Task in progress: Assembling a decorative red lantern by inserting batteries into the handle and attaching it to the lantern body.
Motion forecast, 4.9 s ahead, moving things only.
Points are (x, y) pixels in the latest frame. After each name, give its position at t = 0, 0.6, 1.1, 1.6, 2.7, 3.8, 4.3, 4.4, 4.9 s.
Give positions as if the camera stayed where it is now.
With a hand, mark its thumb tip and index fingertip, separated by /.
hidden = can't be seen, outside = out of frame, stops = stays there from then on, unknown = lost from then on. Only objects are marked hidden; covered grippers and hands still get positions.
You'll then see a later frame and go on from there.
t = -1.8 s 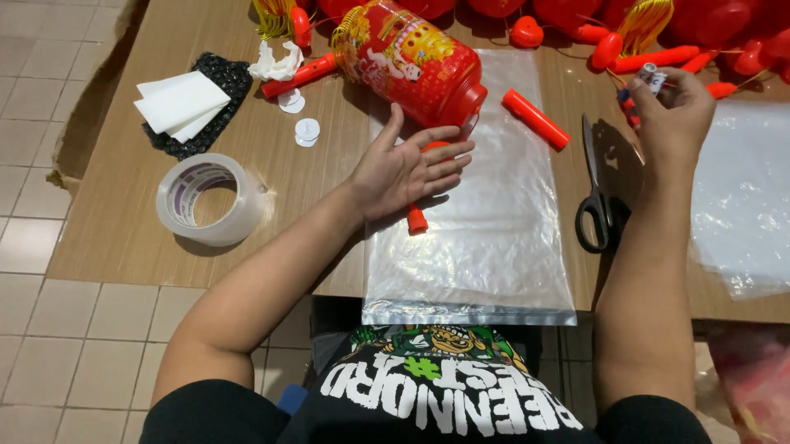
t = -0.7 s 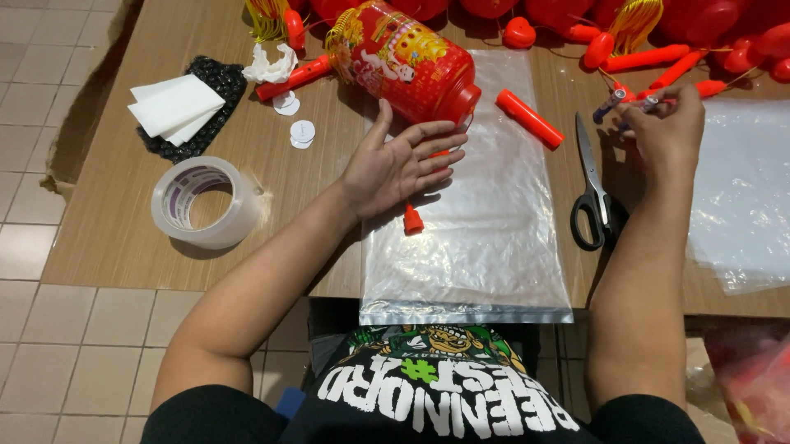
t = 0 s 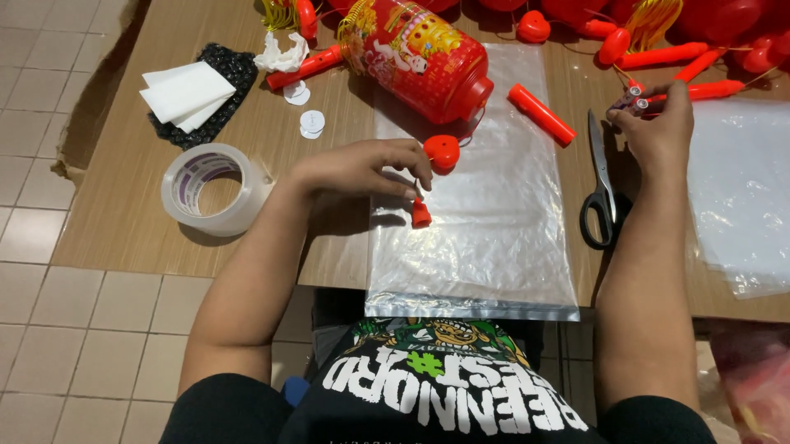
red handle tube: (541, 115) (539, 110) (512, 116) (478, 133) (482, 139) stops
small red handle cap: (421, 215) (431, 179) (424, 131) stops
left hand: (414, 197)/(430, 191) (426, 194)/(440, 179) (428, 134)/(431, 110) (435, 139)/(430, 118) (438, 144)/(436, 121) stops
right hand: (609, 115)/(647, 97) (530, 125)/(553, 102) (506, 136)/(506, 108) (484, 147)/(479, 118) (496, 130)/(483, 132) (497, 132)/(493, 144) (497, 136)/(492, 132) (501, 123)/(496, 151) (502, 124)/(492, 146)

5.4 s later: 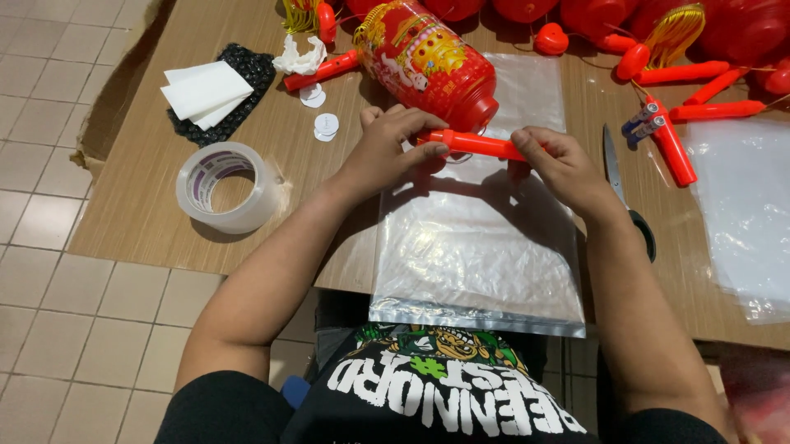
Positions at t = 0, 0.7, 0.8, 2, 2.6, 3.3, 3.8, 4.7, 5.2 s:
red handle tube: (496, 148) (493, 148) (492, 151) (492, 176) (500, 171) (505, 138) (503, 160) (469, 145) (470, 152)
small red handle cap: (437, 138) (434, 137) (433, 138) (445, 159) (445, 193) hidden hidden (504, 157) (508, 162)
crumpled white tissue: (300, 57) (300, 57) (300, 57) (300, 57) (302, 53) (471, 92) (475, 133) (458, 132) (467, 137)
left hand: (452, 148)/(449, 128) (448, 145)/(445, 129) (448, 148)/(445, 130) (425, 109)/(428, 92) (326, 89)/(311, 78) (456, 115)/(451, 104) (466, 161)/(486, 128) (461, 141)/(461, 120) (464, 137)/(456, 138)
right hand: (516, 135)/(506, 160) (507, 149)/(500, 161) (508, 149)/(501, 170) (501, 191)/(495, 166) (506, 183)/(499, 167) (509, 139)/(502, 128) (487, 169)/(484, 131) (478, 167)/(489, 134) (481, 170)/(494, 150)

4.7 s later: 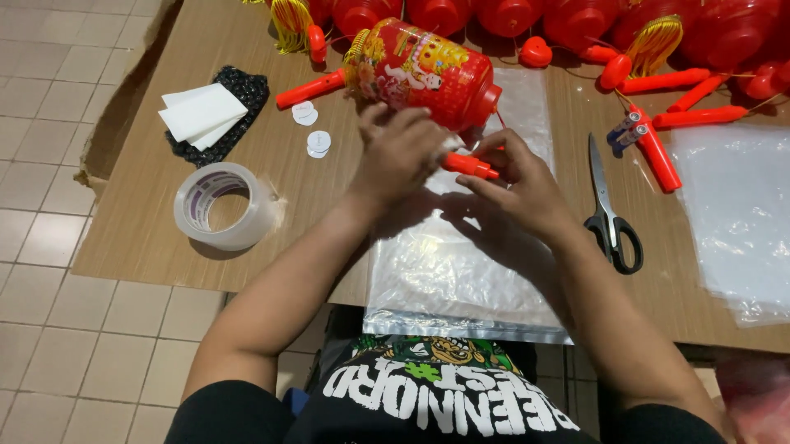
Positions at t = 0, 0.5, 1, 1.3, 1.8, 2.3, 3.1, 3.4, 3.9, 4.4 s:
red handle tube: (454, 162) (457, 167) (451, 152) (460, 165) (458, 160) (439, 189) (441, 164) (455, 153) (480, 160) (456, 202)
small red handle cap: (489, 171) (494, 176) (504, 159) (503, 163) (501, 169) (483, 184) (496, 165) (502, 135) (519, 132) hidden
red heart ornament: (422, 179) (422, 179) (422, 179) (422, 179) (422, 179) (422, 179) (422, 179) (422, 179) (531, 104) (488, 146)
crumpled white tissue: (442, 150) (452, 155) (414, 127) (449, 147) (434, 139) (416, 188) (412, 149) (422, 158) (449, 177) (441, 155)
left hand: (446, 158)/(446, 137) (449, 154)/(443, 153) (418, 129)/(406, 153) (451, 155)/(435, 150) (441, 144)/(424, 143) (431, 169)/(409, 190) (414, 122)/(400, 163) (431, 131)/(425, 178) (459, 151)/(459, 190) (438, 140)/(452, 156)
right hand: (464, 182)/(473, 151) (467, 185)/(479, 165) (485, 159)/(496, 158) (487, 144)/(487, 192) (507, 141)/(507, 195) (466, 199)/(474, 182) (477, 184)/(493, 156) (486, 160)/(502, 150) (481, 154)/(472, 148) (450, 189)/(445, 174)

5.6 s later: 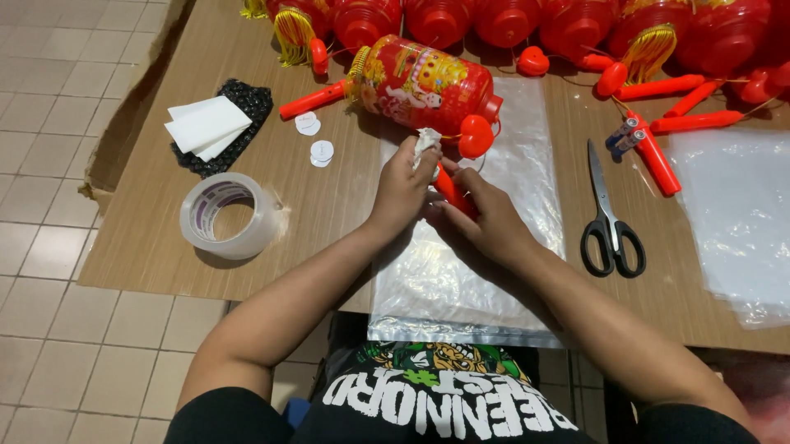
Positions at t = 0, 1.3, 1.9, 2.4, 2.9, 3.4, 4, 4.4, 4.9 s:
red handle tube: (453, 194) (443, 209) (458, 218) (448, 257) stops
small red handle cap: hidden hidden (424, 182) (493, 232) stops
red heart ornament: (474, 136) (468, 137) (461, 147) (461, 165) hidden hidden (466, 157) stops
crumpled white tissue: (426, 146) (429, 149) (413, 144) (436, 162) (471, 178) (479, 172) (462, 154) (482, 185) (460, 153)
left hand: (444, 150)/(447, 157) (433, 135)/(447, 148) (410, 115)/(426, 138) (449, 147)/(451, 165) (471, 184)/(484, 154) (479, 178)/(492, 139) (460, 160)/(470, 116) (486, 189)/(500, 153) (459, 163)/(470, 119)
right hand: (435, 205)/(448, 185) (449, 193)/(428, 182) (441, 218)/(459, 207) (456, 182)/(473, 140) (451, 189)/(439, 150) (449, 210)/(438, 171) (465, 181)/(464, 138) (428, 203)/(427, 158) (475, 174)/(467, 146)

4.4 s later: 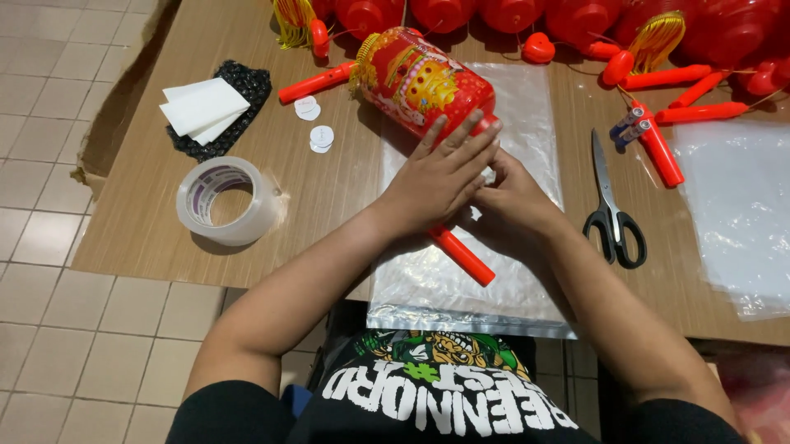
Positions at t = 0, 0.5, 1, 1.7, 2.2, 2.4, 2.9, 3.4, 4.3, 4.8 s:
red printed lantern with gold tassel: (426, 84) (426, 84) (426, 84) (426, 84) (426, 84) (426, 84) (426, 84) (426, 84) (385, 105) (396, 97)
red heart ornament: (472, 147) (471, 149) (479, 137) (474, 152) (474, 164) (467, 167) (473, 165) (474, 172) (502, 175) (485, 187)
crumpled white tissue: (486, 175) (465, 142) (470, 143) (465, 140) (472, 149) (463, 138) (469, 147) (477, 152) (414, 97) (405, 92)
left hand: (491, 180)/(506, 143) (464, 152)/(476, 108) (466, 164)/(477, 126) (460, 143)/(467, 140) (474, 167)/(475, 161) (466, 152)/(467, 146) (474, 163)/(471, 158) (478, 168)/(478, 162) (416, 116)/(416, 109) (406, 100)/(404, 98)
right hand: (433, 193)/(433, 146) (479, 164)/(472, 135) (490, 149)/(493, 127) (490, 136)/(482, 135) (483, 149)/(479, 149) (480, 146)/(474, 148) (480, 138)/(467, 143) (486, 149)/(473, 161) (512, 152)/(481, 165) (484, 152)/(484, 140)

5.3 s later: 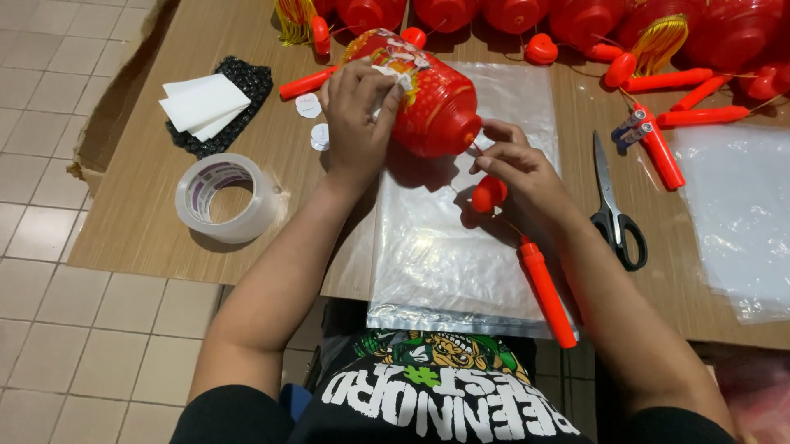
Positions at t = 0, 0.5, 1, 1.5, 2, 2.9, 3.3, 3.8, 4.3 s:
red printed lantern with gold tassel: (412, 95) (446, 112) (454, 109) (490, 112) (496, 109) (497, 112) (496, 110) (493, 111) (487, 112)
red heart ornament: (489, 194) (500, 192) (416, 208) (450, 194) (463, 201) (462, 201) (456, 203) (457, 202) (435, 210)
crumpled white tissue: (393, 81) (387, 96) (399, 109) (409, 125) (473, 148) (461, 139) (453, 135) (447, 124) (463, 140)
left hand: (397, 89)/(392, 88) (391, 92)/(394, 92) (400, 113)/(402, 111) (423, 112)/(427, 112) (483, 182)/(485, 162) (471, 158)/(468, 149) (459, 144)/(454, 140) (453, 142)/(451, 133) (472, 166)/(470, 159)
right hand: (480, 162)/(475, 171) (531, 158)/(525, 148) (468, 185)/(491, 105) (460, 176)/(534, 93) (461, 167)/(544, 94) (462, 168)/(543, 98) (459, 170)/(532, 98) (460, 173)/(520, 100) (443, 188)/(492, 112)

